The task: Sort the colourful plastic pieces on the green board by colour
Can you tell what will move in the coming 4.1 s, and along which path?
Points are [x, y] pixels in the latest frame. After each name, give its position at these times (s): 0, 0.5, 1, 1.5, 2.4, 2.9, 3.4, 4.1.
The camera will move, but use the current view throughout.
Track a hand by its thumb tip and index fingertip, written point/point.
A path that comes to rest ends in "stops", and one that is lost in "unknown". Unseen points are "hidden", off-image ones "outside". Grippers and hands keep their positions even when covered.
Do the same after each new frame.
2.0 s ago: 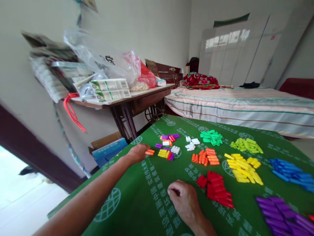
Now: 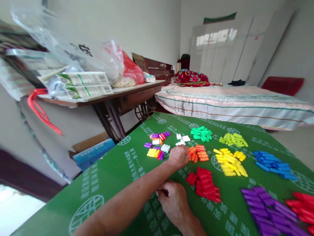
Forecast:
left hand: [188, 155]/[187, 155] [162, 143]/[161, 144] [162, 142]/[160, 141] [167, 143]/[164, 143] [176, 142]/[175, 143] [150, 142]/[150, 143] [159, 140]/[156, 139] [171, 144]/[170, 143]

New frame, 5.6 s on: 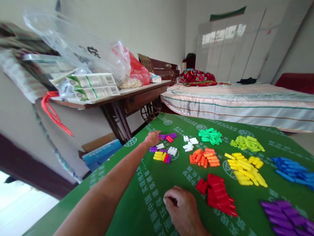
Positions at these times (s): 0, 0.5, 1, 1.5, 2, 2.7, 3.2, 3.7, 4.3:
orange plastic pieces: hidden [157, 141] [158, 144] [198, 149] hidden hidden hidden hidden hidden
red plastic piece: [166, 158] [166, 158] [166, 158] [166, 158] [166, 158] [166, 158] [169, 157] [169, 162] [168, 190]
left hand: [159, 141]/[161, 134] [158, 143]/[157, 138] [157, 144]/[158, 143] [197, 153]/[196, 152] [200, 149]/[195, 149] [160, 161]/[161, 158] [169, 160]/[169, 158] [170, 164]/[170, 164] [168, 193]/[169, 190]
right hand: [169, 199]/[164, 206] [169, 200]/[166, 208] [169, 199]/[165, 207] [169, 196]/[164, 202] [169, 196]/[164, 202] [169, 198]/[164, 205] [169, 197]/[164, 203] [168, 194]/[164, 196] [171, 191]/[171, 188]

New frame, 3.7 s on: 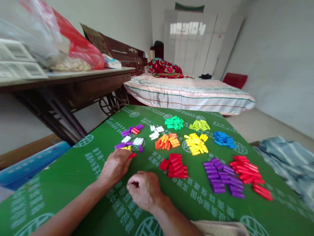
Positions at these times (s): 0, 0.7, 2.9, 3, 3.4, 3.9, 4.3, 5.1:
red plastic piece: [132, 156] [133, 179] hidden hidden hidden hidden hidden hidden
purple plastic piece: [140, 148] [140, 148] [140, 148] [140, 148] [140, 148] [167, 158] [194, 167] hidden
left hand: [133, 158]/[134, 157] [129, 184]/[130, 182] [131, 193]/[136, 183] [131, 193]/[136, 183] [130, 194]/[135, 185] [131, 190]/[136, 182] stops
right hand: [131, 186]/[127, 190] [133, 182]/[134, 180] [252, 187]/[247, 182] [229, 181]/[225, 176] [138, 160]/[139, 157] unknown

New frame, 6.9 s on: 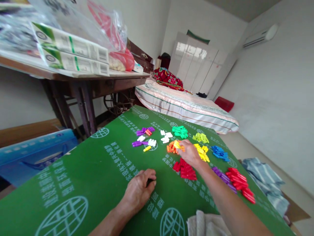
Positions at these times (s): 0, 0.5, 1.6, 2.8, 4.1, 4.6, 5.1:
bunch of yellow plastic pieces: [178, 145] [203, 150] hidden hidden hidden hidden hidden
yellow plastic piece: [147, 149] [147, 149] [148, 149] [201, 152] hidden hidden hidden
right hand: [178, 150]/[179, 149] [203, 152]/[205, 153] [153, 151]/[151, 150] [197, 152]/[194, 153] [186, 216]/[179, 223] [161, 169]/[159, 171] [150, 146]/[151, 144]

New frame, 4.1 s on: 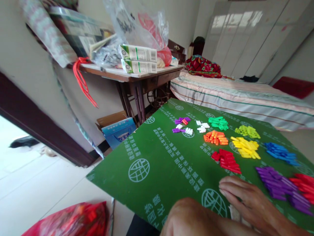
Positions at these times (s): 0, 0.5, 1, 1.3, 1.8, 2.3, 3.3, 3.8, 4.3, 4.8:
bunch of white plastic pieces: [189, 131] [189, 131] [187, 129] [186, 129] [195, 122] hidden hidden hidden hidden hidden
pair of white plastic pieces: [179, 127] [179, 127] [179, 127] [179, 127] [179, 127] [179, 127] [197, 122] hidden hidden hidden
red plastic pieces: [185, 121] [185, 121] [185, 121] [185, 121] [185, 121] [185, 121] [185, 121] [184, 120] [182, 120] [270, 164]
right hand: [226, 191]/[218, 194] [199, 149]/[197, 151] [187, 130]/[187, 128] [189, 131]/[187, 130] [195, 124]/[197, 124] [186, 123]/[185, 122] [202, 124]/[197, 122] [185, 122]/[184, 120] [183, 122]/[182, 121] [271, 167]/[266, 160]

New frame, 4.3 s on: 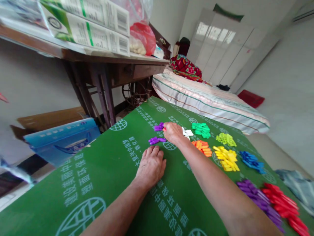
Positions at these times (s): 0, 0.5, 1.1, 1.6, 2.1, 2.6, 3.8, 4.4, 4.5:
red plastic pieces: [164, 130] [252, 183] [264, 199] [237, 195] [259, 195] [285, 205] hidden hidden hidden
bunch of purple plastic pieces: [156, 140] [156, 140] [156, 140] [156, 140] [156, 140] [156, 140] [156, 140] [150, 143] [149, 143]
left hand: [164, 160]/[163, 155] [166, 157]/[163, 151] [168, 156]/[163, 148] [167, 156]/[163, 149] [166, 154]/[161, 146] [166, 154]/[160, 146] [164, 160]/[163, 156] [150, 155]/[151, 147] [150, 155]/[150, 146]
right hand: [166, 132]/[164, 130] [257, 188]/[250, 179] [273, 208]/[270, 189] [246, 204]/[245, 186] [266, 203]/[263, 188] [290, 205]/[288, 189] [221, 185]/[213, 179] [153, 145]/[147, 143] [152, 145]/[147, 146]

